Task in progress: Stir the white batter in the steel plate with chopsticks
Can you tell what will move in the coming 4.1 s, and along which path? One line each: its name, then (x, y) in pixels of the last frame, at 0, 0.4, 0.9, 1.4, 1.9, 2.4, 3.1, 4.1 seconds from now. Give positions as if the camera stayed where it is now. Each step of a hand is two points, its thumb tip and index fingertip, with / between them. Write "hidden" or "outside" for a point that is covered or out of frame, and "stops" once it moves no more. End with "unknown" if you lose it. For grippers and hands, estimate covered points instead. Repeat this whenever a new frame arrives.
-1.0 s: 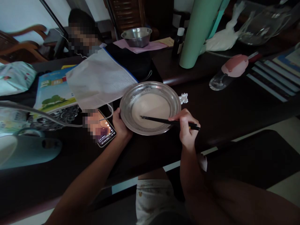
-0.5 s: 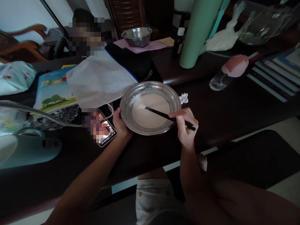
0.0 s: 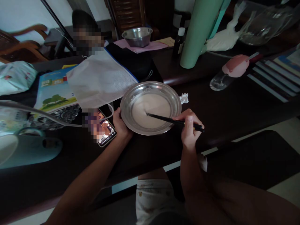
pair of black chopsticks: (175, 122) (174, 122) (169, 119) (175, 120) (169, 121) (172, 117) (172, 118) (168, 120)
right hand: (187, 115)/(173, 122) (186, 115)/(171, 122) (176, 116)/(167, 122) (184, 114)/(172, 121) (179, 116)/(169, 123) (180, 114)/(170, 121) (180, 114)/(170, 121) (176, 115)/(167, 123)

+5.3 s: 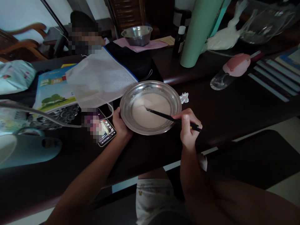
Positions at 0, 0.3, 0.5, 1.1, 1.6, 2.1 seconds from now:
pair of black chopsticks: (174, 119) (173, 118) (168, 121) (175, 121) (169, 120) (174, 119)

